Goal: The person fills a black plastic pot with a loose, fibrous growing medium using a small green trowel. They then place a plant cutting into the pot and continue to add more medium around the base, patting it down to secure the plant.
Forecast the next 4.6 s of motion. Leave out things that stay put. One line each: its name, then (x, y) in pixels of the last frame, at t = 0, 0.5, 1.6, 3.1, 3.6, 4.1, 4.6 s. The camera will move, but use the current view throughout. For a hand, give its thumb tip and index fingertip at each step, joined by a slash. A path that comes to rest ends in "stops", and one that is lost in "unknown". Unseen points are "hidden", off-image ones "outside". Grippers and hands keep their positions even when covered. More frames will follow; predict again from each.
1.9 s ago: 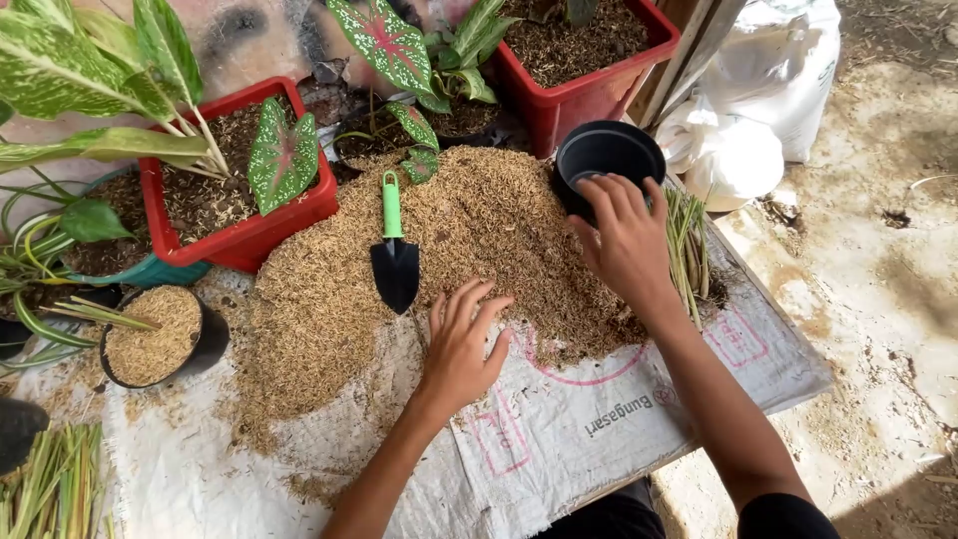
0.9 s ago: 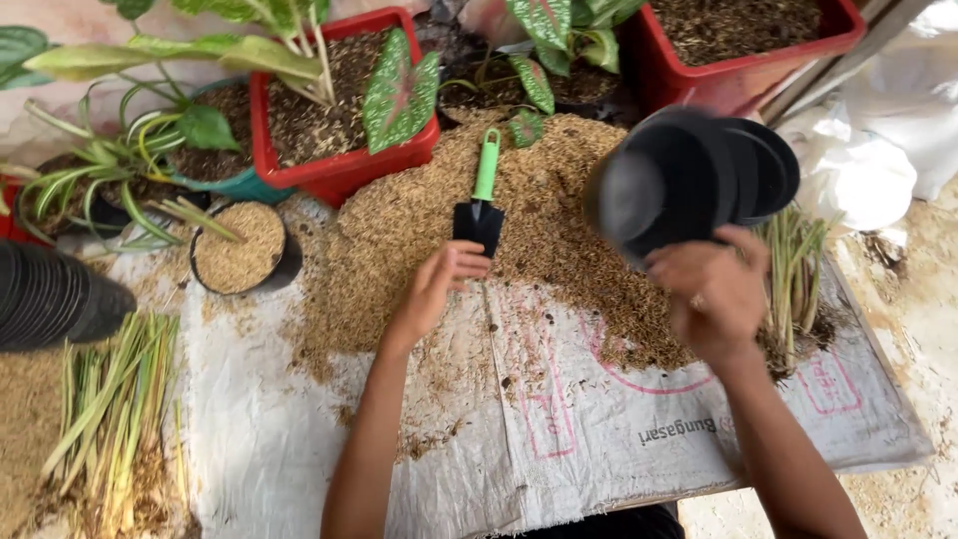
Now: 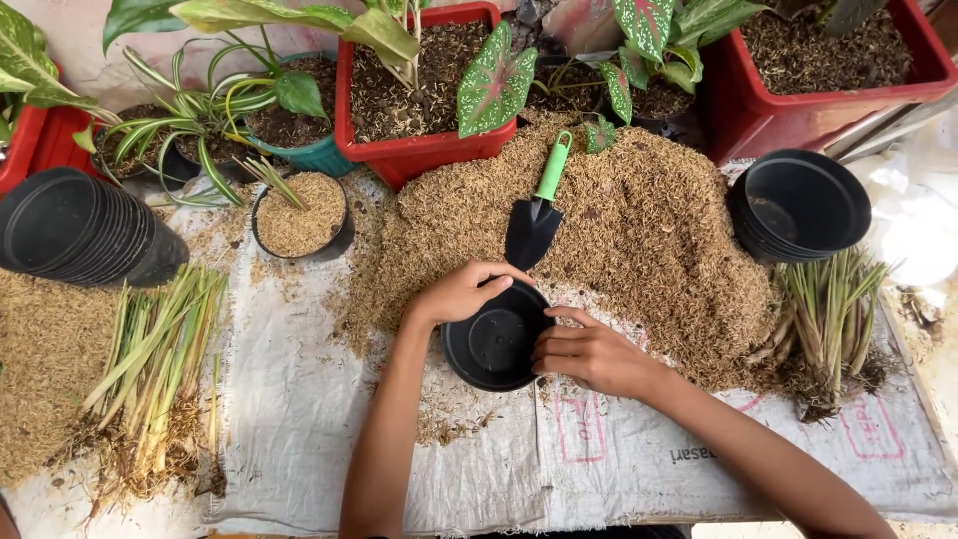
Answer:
black plastic pot: (498, 334) (495, 332) (491, 328) (478, 320) (477, 318) (481, 317) (487, 320)
green-handled trowel: (540, 202) (542, 206) (605, 275) (656, 304) (655, 297) (611, 281) (599, 271)
left hand: (511, 278)/(535, 280) (517, 284)/(527, 281) (503, 282)/(514, 283) (487, 270)/(481, 279) (485, 268)/(480, 277) (485, 268)/(480, 281) (490, 267)/(490, 279)
right hand: (548, 354)/(536, 371) (562, 184)/(536, 172) (621, 272)/(631, 262) (671, 305)/(675, 312) (672, 302)/(680, 306) (620, 294)/(625, 292) (610, 274)/(617, 267)

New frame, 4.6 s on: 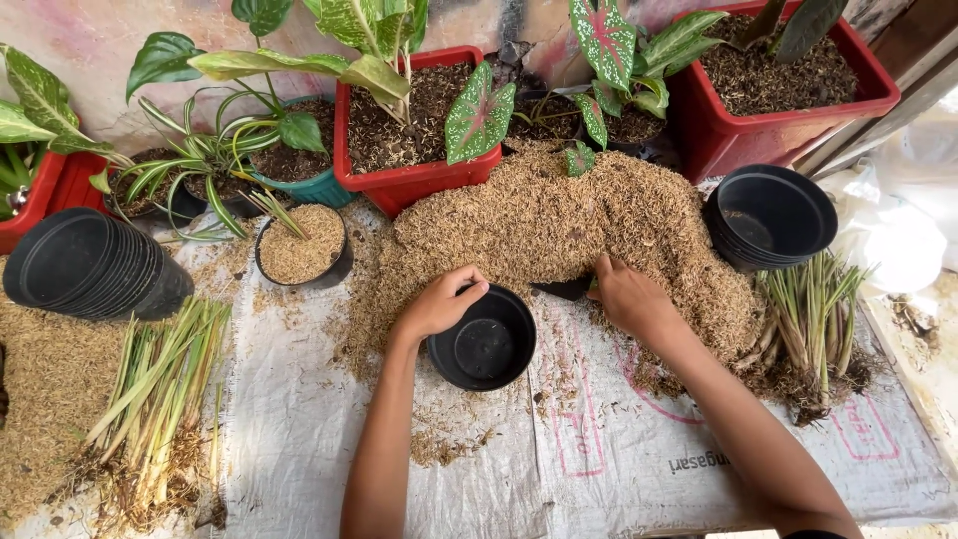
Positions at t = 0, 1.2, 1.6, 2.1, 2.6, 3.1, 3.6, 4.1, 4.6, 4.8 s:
green-handled trowel: (588, 287) (556, 304) (532, 317) (511, 297) (490, 302) (489, 308) (488, 304) (495, 298) (498, 294) (503, 298)
left hand: (482, 286)/(483, 298) (473, 284)/(491, 292) (478, 283)/(505, 290) (475, 285)/(497, 287) (470, 283)/(493, 288) (469, 282)/(492, 290) (470, 282)/(493, 288) (476, 285)/(498, 282) stops
right hand: (598, 288)/(604, 281) (576, 308)/(581, 300) (552, 320)/(556, 307) (513, 293)/(515, 263) (493, 298)/(501, 275) (492, 301)/(497, 280) (500, 308)/(497, 288) (503, 285)/(506, 265) (505, 285)/(510, 265) (511, 299)/(512, 279)

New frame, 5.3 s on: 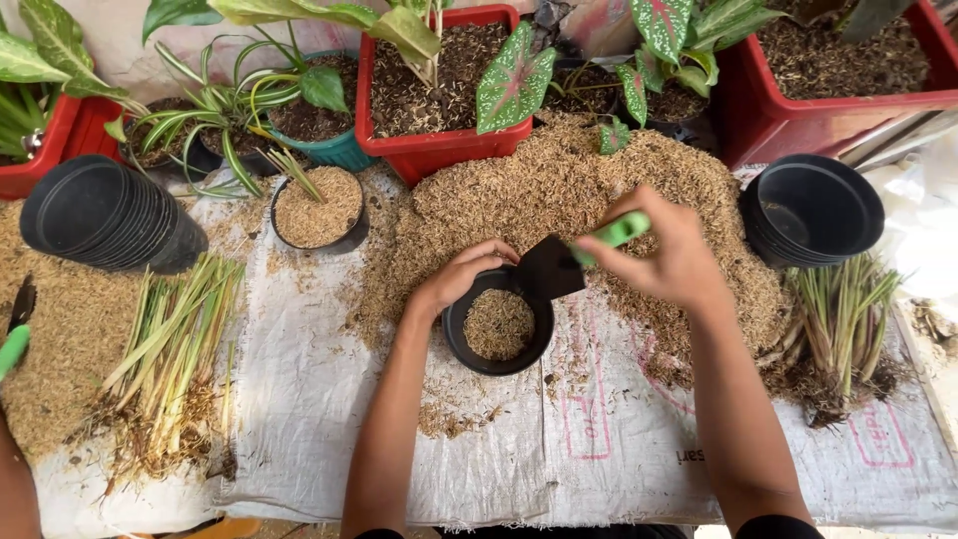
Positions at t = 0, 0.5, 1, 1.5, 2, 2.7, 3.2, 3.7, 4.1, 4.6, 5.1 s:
green-handled trowel: (576, 255) (629, 277) (634, 312) (603, 275) (596, 272) (585, 271) (538, 296) (519, 317) (514, 307) (509, 305) (644, 270)
right hand: (585, 243)/(605, 222) (643, 272)/(663, 260) (657, 331)/(659, 325) (615, 288)/(626, 278) (597, 279)/(620, 274) (598, 271)/(614, 262) (557, 299)/(582, 292) (546, 300)/(560, 296) (545, 282)/(554, 287) (538, 281)/(543, 292) (653, 280)/(703, 310)

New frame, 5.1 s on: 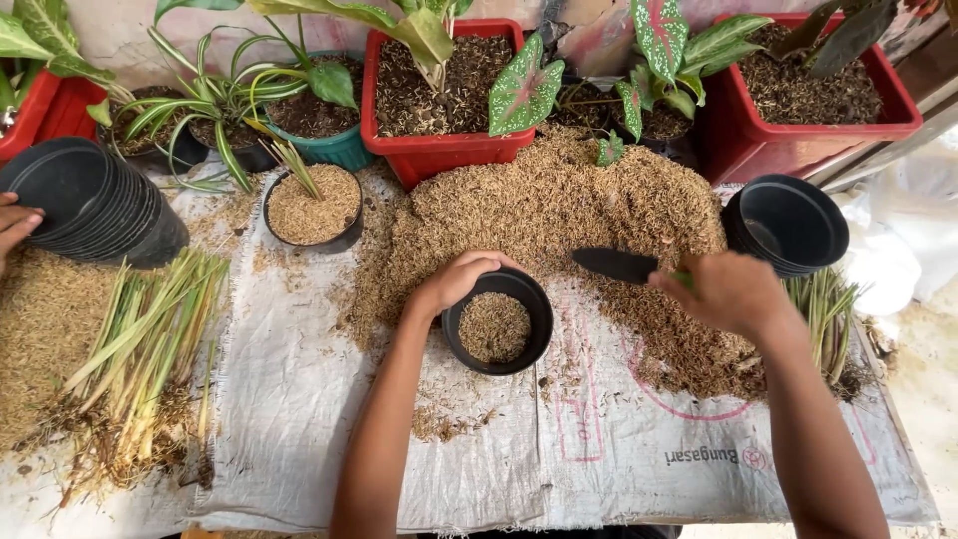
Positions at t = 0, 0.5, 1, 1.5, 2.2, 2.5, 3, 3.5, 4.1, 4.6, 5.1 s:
green-handled trowel: (648, 269) (594, 282) (592, 274) (611, 273) (548, 292) (534, 273) (524, 288) (520, 302) (519, 313) (525, 289) (546, 278)
right hand: (657, 279)/(703, 308) (597, 293)/(617, 301) (595, 281)/(618, 282) (619, 276)/(635, 268) (567, 298)/(570, 279) (547, 271)/(545, 252) (535, 289)/(533, 271) (528, 308)/(529, 295) (526, 319)/(522, 308) (540, 286)/(531, 271) (562, 272)/(555, 258)

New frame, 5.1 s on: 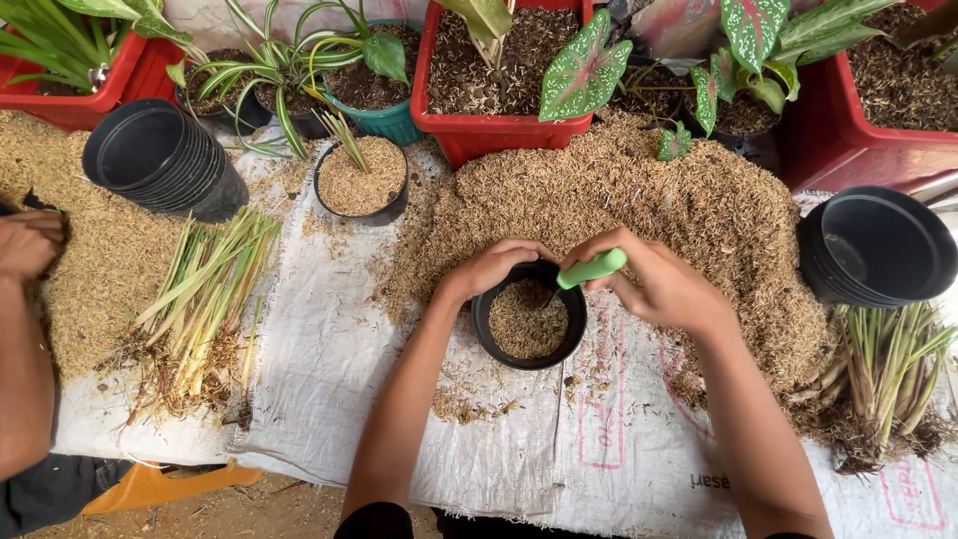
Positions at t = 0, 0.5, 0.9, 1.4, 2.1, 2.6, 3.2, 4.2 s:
green-handled trowel: (572, 279) (560, 306) (564, 282) (540, 296) (534, 292) (536, 293) (559, 273) (729, 235)
right hand: (592, 274)/(584, 258) (585, 293)/(561, 294) (573, 281)/(573, 256) (546, 301)/(553, 275) (550, 292)/(543, 278) (548, 299)/(546, 276) (571, 279)/(571, 250) (761, 220)/(833, 182)

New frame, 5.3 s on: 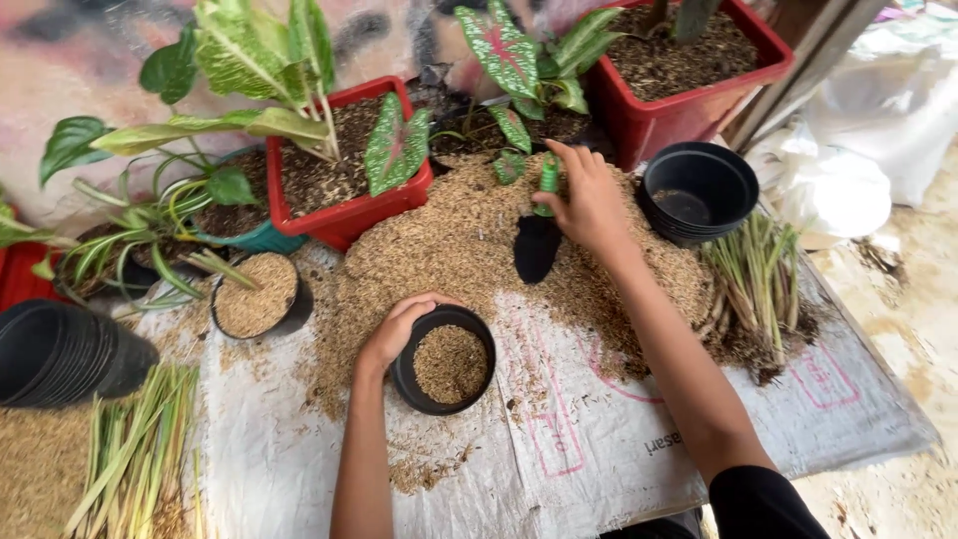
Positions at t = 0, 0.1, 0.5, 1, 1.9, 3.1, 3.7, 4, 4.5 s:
green plant cutting with roots: hidden hidden hidden hidden hidden hidden (765, 282) (741, 254) (474, 295)
left hand: (447, 307)/(464, 298) (442, 309)/(463, 306) (439, 308)/(453, 305) (430, 309)/(445, 311) (444, 311)/(462, 307) (439, 305)/(456, 306) (435, 307)/(453, 308) (439, 307)/(456, 308) (441, 299)/(453, 300)
right hand: (533, 198)/(548, 142) (514, 191)/(533, 138) (431, 320)/(416, 301) (423, 322)/(403, 309) (542, 301)/(540, 288) (777, 263)/(772, 256) (772, 267)/(759, 270) (748, 263)/(725, 256) (468, 306)/(463, 299)

